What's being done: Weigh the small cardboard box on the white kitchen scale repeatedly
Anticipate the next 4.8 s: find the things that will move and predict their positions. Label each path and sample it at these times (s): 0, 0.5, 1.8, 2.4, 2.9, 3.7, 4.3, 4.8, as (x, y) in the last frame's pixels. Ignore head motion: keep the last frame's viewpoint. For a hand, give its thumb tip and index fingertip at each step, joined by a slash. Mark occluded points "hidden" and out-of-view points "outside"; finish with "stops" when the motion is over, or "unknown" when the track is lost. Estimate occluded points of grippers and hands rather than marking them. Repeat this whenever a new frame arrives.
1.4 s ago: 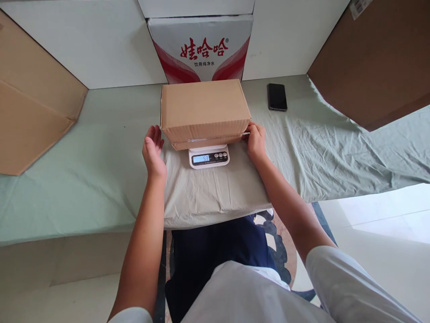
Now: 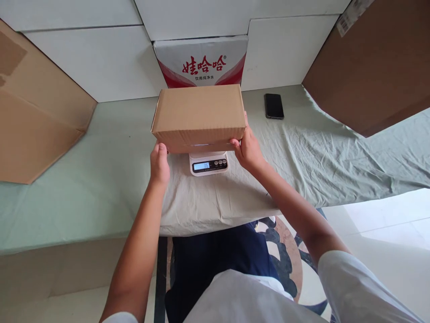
small brown cardboard box: (200, 118) (193, 94) (198, 101) (199, 101) (199, 101) (199, 108) (206, 121) (205, 121)
left hand: (159, 142)/(171, 132) (151, 100)/(166, 101) (174, 110)/(173, 118) unknown
right hand: (231, 142)/(238, 108) (219, 106)/(221, 87) (221, 111)/(224, 96) (221, 113)/(227, 96) (221, 112)/(224, 99) (231, 138)/(245, 106) (225, 147)/(249, 119) (223, 149)/(249, 118)

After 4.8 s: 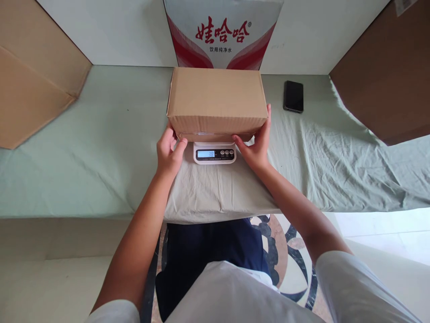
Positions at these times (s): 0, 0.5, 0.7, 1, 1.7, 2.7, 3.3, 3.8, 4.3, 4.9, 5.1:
left hand: (189, 139)/(185, 124) (189, 140)/(184, 121) (189, 141)/(182, 118) (185, 140)/(175, 112) (174, 137)/(164, 109) (174, 131)/(170, 109) (176, 130)/(177, 113) (174, 130)/(178, 114) (177, 131)/(183, 118) (183, 131)/(185, 124) (183, 131)/(185, 124)
right hand: (232, 139)/(268, 106) (233, 138)/(267, 105) (235, 139)/(267, 103) (254, 136)/(273, 104) (258, 128)/(261, 118) (270, 121)/(260, 115) (266, 119)/(261, 130) (268, 117)/(258, 120) (265, 124)/(257, 101) (251, 129)/(245, 104) (251, 129)/(246, 104)

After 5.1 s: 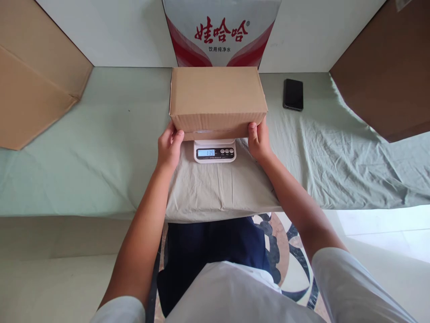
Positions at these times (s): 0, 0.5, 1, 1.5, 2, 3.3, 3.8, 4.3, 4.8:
small brown cardboard box: (218, 102) (218, 102) (218, 102) (217, 102) (217, 102) (220, 98) (205, 56) (209, 81) (210, 80)
left hand: (183, 130)/(185, 123) (180, 130)/(183, 120) (171, 129)/(178, 113) (158, 127)/(166, 108) (158, 125)/(166, 107) (187, 131)/(184, 119) (177, 82)/(169, 77) (187, 95)/(183, 94) (187, 96)/(184, 92)
right hand: (251, 127)/(245, 102) (253, 129)/(255, 96) (260, 128)/(267, 93) (281, 115)/(268, 100) (276, 118)/(264, 102) (253, 124)/(254, 96) (231, 93)/(243, 59) (225, 97)/(235, 82) (227, 95)/(237, 79)

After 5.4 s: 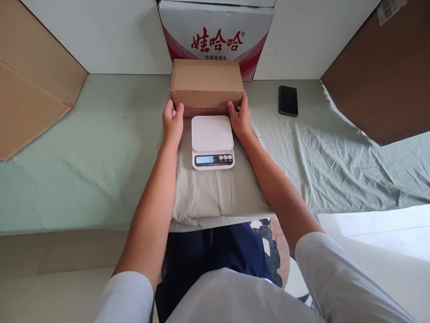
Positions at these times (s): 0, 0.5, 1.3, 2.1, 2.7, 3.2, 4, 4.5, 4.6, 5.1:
small brown cardboard box: (206, 87) (208, 86) (212, 63) (210, 111) stops
left hand: (183, 101)/(182, 101) (184, 101)/(183, 99) (171, 100)/(171, 113) (175, 140)/(176, 144) (174, 139)/(179, 141) unknown
right hand: (227, 100)/(233, 86) (232, 99)/(235, 85) (251, 102)/(266, 65) (240, 140)/(249, 113) (241, 139)/(250, 116) (247, 140)/(263, 111) (254, 134)/(255, 141) (247, 130)/(255, 142) stops

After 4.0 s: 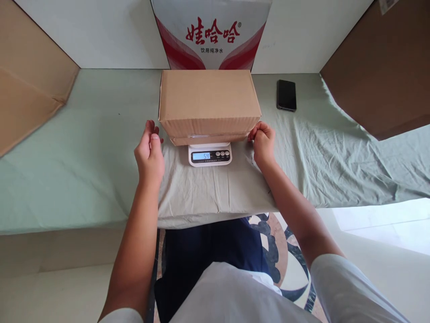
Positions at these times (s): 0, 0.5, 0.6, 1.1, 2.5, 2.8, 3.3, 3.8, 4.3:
left hand: (155, 132)/(152, 119) (157, 130)/(157, 119) (157, 130)/(157, 118) (158, 130)/(158, 118) (156, 129)/(160, 120) (157, 130)/(161, 121) (157, 129)/(162, 122) stops
right hand: (252, 130)/(252, 136) (245, 125)/(253, 138) (245, 125)/(253, 138) (245, 126)/(250, 138) (244, 125)/(250, 137) (245, 129)/(251, 137) (248, 129)/(248, 135) (248, 126)/(249, 134) (247, 124)/(249, 134)

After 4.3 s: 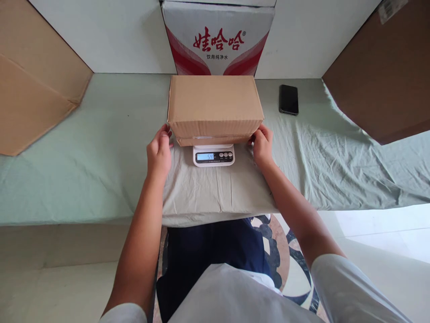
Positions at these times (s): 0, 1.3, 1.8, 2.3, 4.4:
small brown cardboard box: (215, 109) (212, 49) (205, 82) (208, 84) (209, 84)
left hand: (165, 130)/(171, 124) (177, 107)/(170, 108) unknown
right hand: (250, 127)/(252, 136) (241, 102)/(251, 75) (224, 99)/(231, 86) (227, 98)/(234, 89) (227, 98)/(229, 90)

